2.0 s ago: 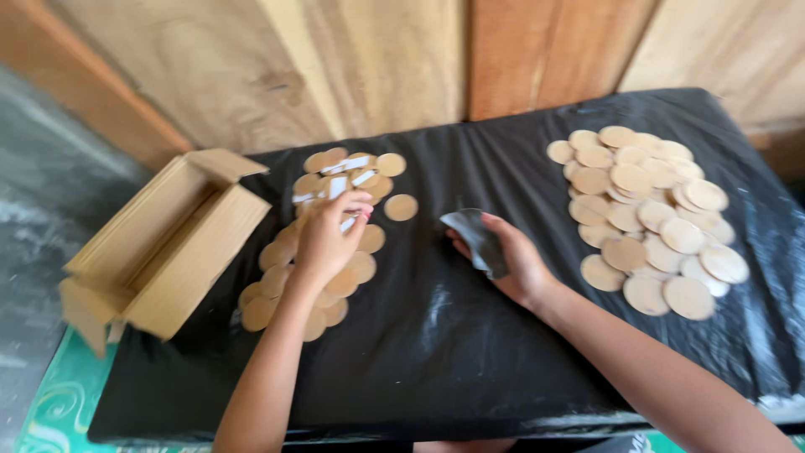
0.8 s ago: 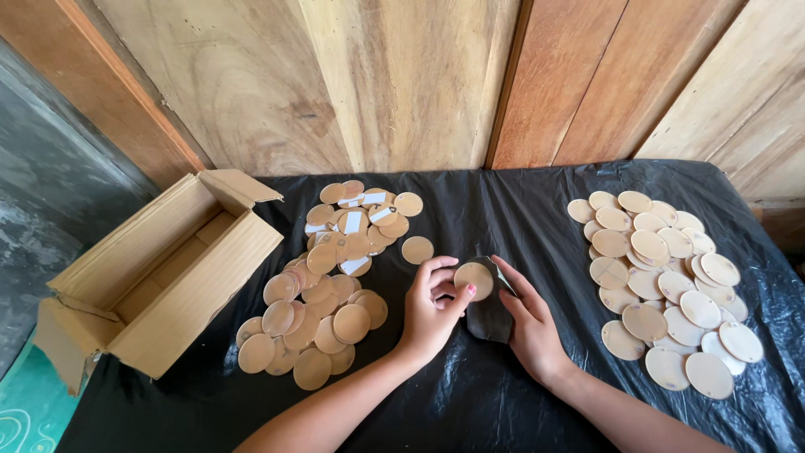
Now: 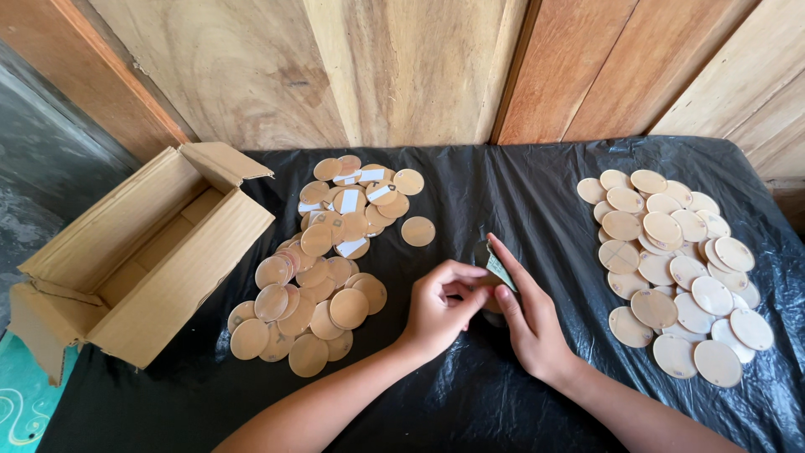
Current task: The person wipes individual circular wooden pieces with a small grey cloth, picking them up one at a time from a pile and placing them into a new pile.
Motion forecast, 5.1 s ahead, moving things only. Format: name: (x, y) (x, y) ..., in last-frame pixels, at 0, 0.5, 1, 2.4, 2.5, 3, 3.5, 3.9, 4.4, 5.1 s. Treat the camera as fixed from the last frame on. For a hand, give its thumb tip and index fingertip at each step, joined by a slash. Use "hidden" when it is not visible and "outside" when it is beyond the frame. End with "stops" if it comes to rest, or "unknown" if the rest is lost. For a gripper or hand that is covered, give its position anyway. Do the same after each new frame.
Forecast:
small grey cloth: (498, 277) (491, 274) (488, 273) (491, 272) (483, 277) (482, 275) (490, 271) (492, 271) (489, 275) (500, 272)
round wooden disc: (487, 292) (491, 289) (487, 288) (485, 287) (466, 261) (468, 264) (487, 289) (487, 289) (477, 278) (492, 297)
left hand: (490, 292)/(484, 276) (483, 285)/(479, 268) (479, 283)/(459, 256) (491, 297)/(473, 255) (466, 275)/(452, 249) (466, 273)/(455, 249) (486, 293)/(474, 262) (485, 290)/(479, 271) (481, 288)/(473, 264) (489, 299)/(482, 280)
right hand: (501, 289)/(496, 242) (481, 302)/(494, 245) (476, 305)/(489, 246) (477, 307)/(495, 241) (465, 318)/(487, 245) (461, 326)/(489, 247) (464, 323)/(501, 241) (467, 320)/(504, 244) (464, 325)/(502, 249) (481, 321)/(510, 246)

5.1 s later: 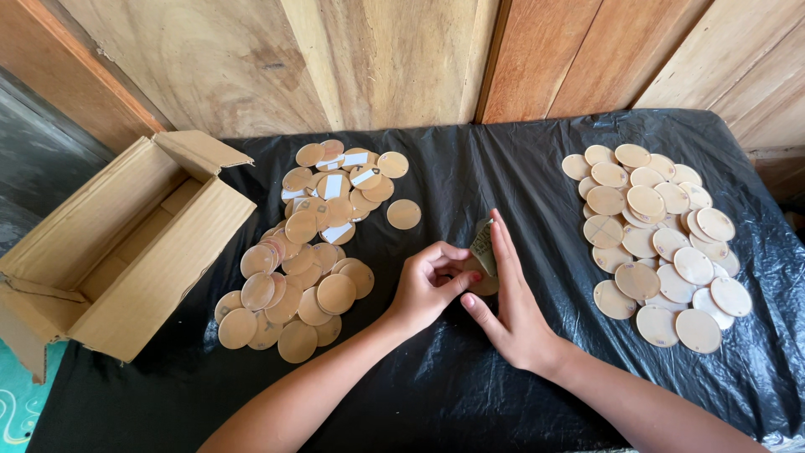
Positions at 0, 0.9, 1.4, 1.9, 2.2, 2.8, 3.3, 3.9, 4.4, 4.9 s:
small grey cloth: (484, 250) (470, 261) (461, 267) (470, 261) (464, 264) (473, 255) (479, 255) (483, 253) (476, 257) (461, 269)
round wooden disc: (479, 277) (463, 272) (451, 247) (466, 277) (475, 299) (465, 265) (480, 286) (479, 280) (461, 264) (450, 242)
left hand: (476, 278)/(469, 260) (462, 261)/(446, 233) (443, 246)/(431, 231) (461, 262)/(445, 235) (471, 283)/(458, 240) (471, 268)/(447, 228) (490, 288)/(481, 265) (492, 294)/(483, 270) (472, 276)/(466, 246) (448, 249)/(436, 227)
right hand: (466, 299)/(493, 224) (455, 314)/(480, 234) (446, 321)/(469, 240) (448, 311)/(474, 232) (446, 313)/(464, 236) (453, 296)/(478, 225) (468, 306)/(486, 226) (472, 300)/(494, 223) (468, 308)/(489, 229) (453, 320)/(467, 244)

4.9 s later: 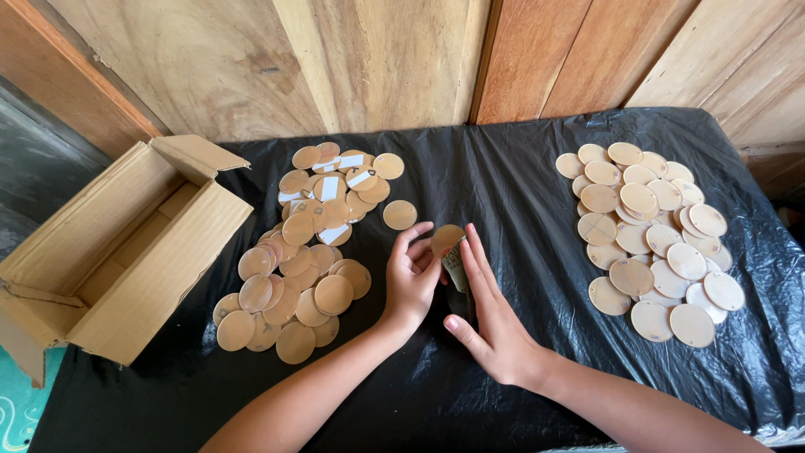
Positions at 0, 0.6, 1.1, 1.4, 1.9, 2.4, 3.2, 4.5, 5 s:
small grey cloth: (457, 268) (458, 268) (482, 248) (462, 265) (463, 261) (476, 251) (486, 246) (478, 253) (470, 259)
round wooden disc: (447, 242) (448, 246) (477, 275) (451, 249) (451, 248) (471, 271) (480, 275) (475, 278) (455, 242)
left hand: (445, 249)/(433, 227) (442, 245)/(438, 236) (485, 289)/(477, 256) (456, 260)/(446, 234) (453, 256)/(442, 237) (475, 275)/(467, 248) (476, 279)/(479, 258) (476, 279)/(480, 275) (455, 256)/(454, 250)
right hand: (449, 318)/(463, 243) (447, 320)/(464, 238) (469, 296)/(491, 219) (451, 317)/(470, 239) (455, 315)/(476, 231) (464, 301)/(483, 223) (476, 294)/(494, 219) (465, 304)/(491, 225) (453, 309)/(483, 229)

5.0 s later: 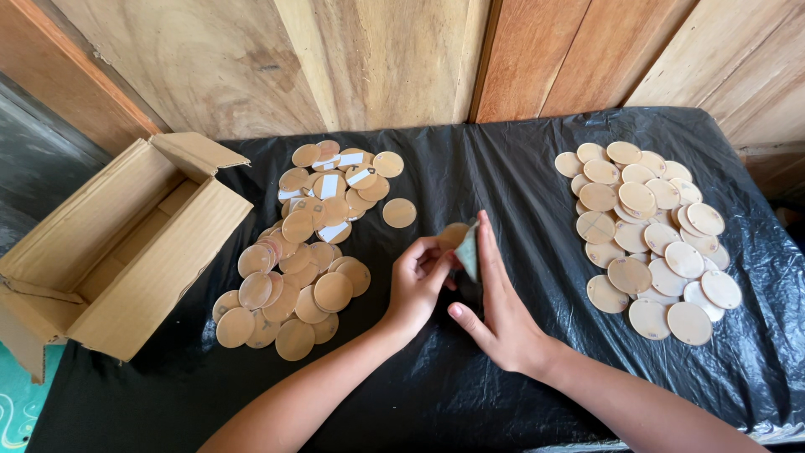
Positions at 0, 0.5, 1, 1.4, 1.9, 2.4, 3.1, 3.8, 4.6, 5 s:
round wooden disc: (454, 239) (470, 268) (470, 279) (451, 254) (462, 269) (454, 251) (455, 253) (449, 239) (460, 265) (448, 240)
left hand: (453, 254)/(453, 247) (466, 267)/(474, 265) (469, 266)/(473, 267) (449, 248)/(460, 246) (459, 258)/(467, 251) (461, 258)/(460, 234) (466, 261)/(464, 238) (446, 246)/(441, 227) (454, 261)/(452, 251) (450, 258)/(441, 232)
right hand: (452, 306)/(481, 226) (459, 297)/(485, 221) (454, 302)/(480, 222) (443, 316)/(469, 230) (457, 288)/(473, 227) (456, 286)/(469, 226) (453, 292)/(469, 227) (452, 298)/(469, 228) (460, 297)/(474, 224) (461, 302)/(478, 231)

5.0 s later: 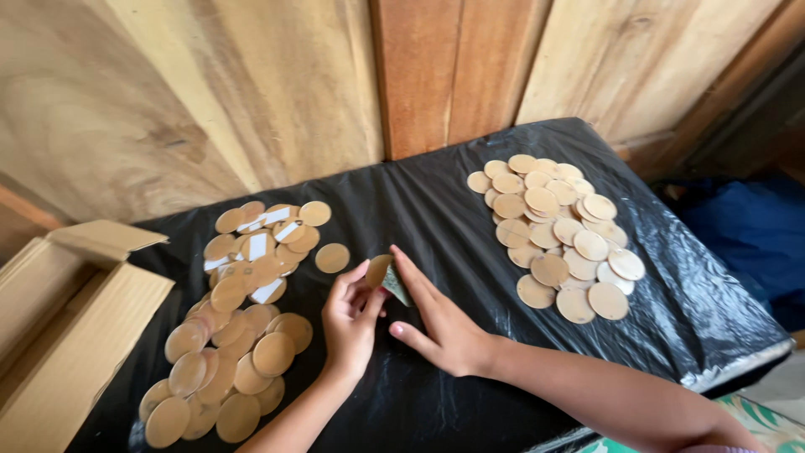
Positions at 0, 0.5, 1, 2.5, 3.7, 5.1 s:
small grey cloth: (395, 284) (392, 286) (400, 293) (424, 254) (421, 264) (399, 308)
round wooden disc: (377, 271) (378, 284) (371, 304) hidden hidden (289, 371)
round wooden disc: (332, 258) (332, 258) (332, 258) (332, 258) (348, 271) (371, 293)
left hand: (383, 288)/(370, 264) (372, 286)/(369, 275) (361, 282)/(341, 276) (404, 255)/(403, 248) (361, 275)/(350, 252) (370, 302)/(354, 288)
right hand: (393, 327)/(396, 255) (392, 331)/(393, 257) (400, 330)/(390, 267) (423, 254)/(421, 230) (434, 270)/(422, 232) (407, 304)/(382, 279)

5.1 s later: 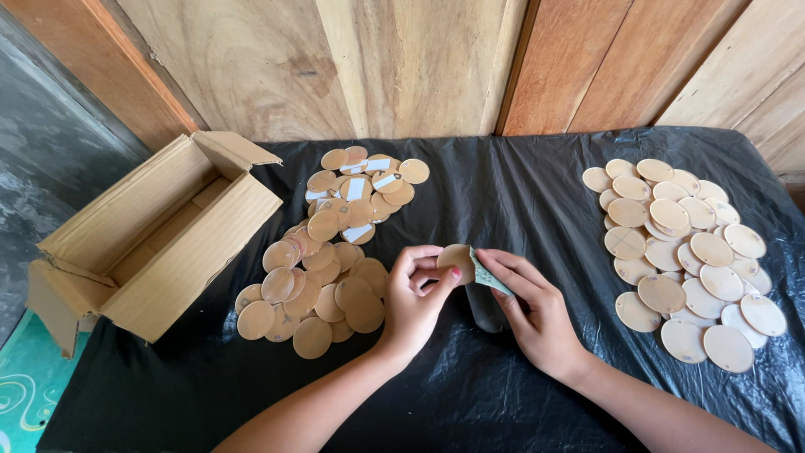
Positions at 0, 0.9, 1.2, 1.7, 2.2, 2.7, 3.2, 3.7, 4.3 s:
small grey cloth: (487, 287) (480, 283) (475, 283) (471, 290) (475, 289) (481, 279) stops
round wooden disc: (457, 264) (466, 274) (462, 273) (452, 263) (453, 268) (473, 289) (481, 295) (455, 263) (463, 272)
left hand: (456, 272)/(442, 254) (462, 279)/(452, 263) (460, 278)/(453, 260) (447, 268)/(440, 252) (446, 268)/(429, 253) (483, 296)/(458, 256) (478, 297)/(472, 275) (450, 267)/(442, 255) (454, 273)/(440, 254)
right hand: (497, 286)/(478, 253) (497, 293)/(481, 250) (496, 301)/(482, 252) (475, 311)/(478, 255) (471, 318)/(475, 256) (467, 314)/(475, 259) (466, 321)/(474, 252) (462, 326)/(481, 250) (469, 316)/(483, 246)

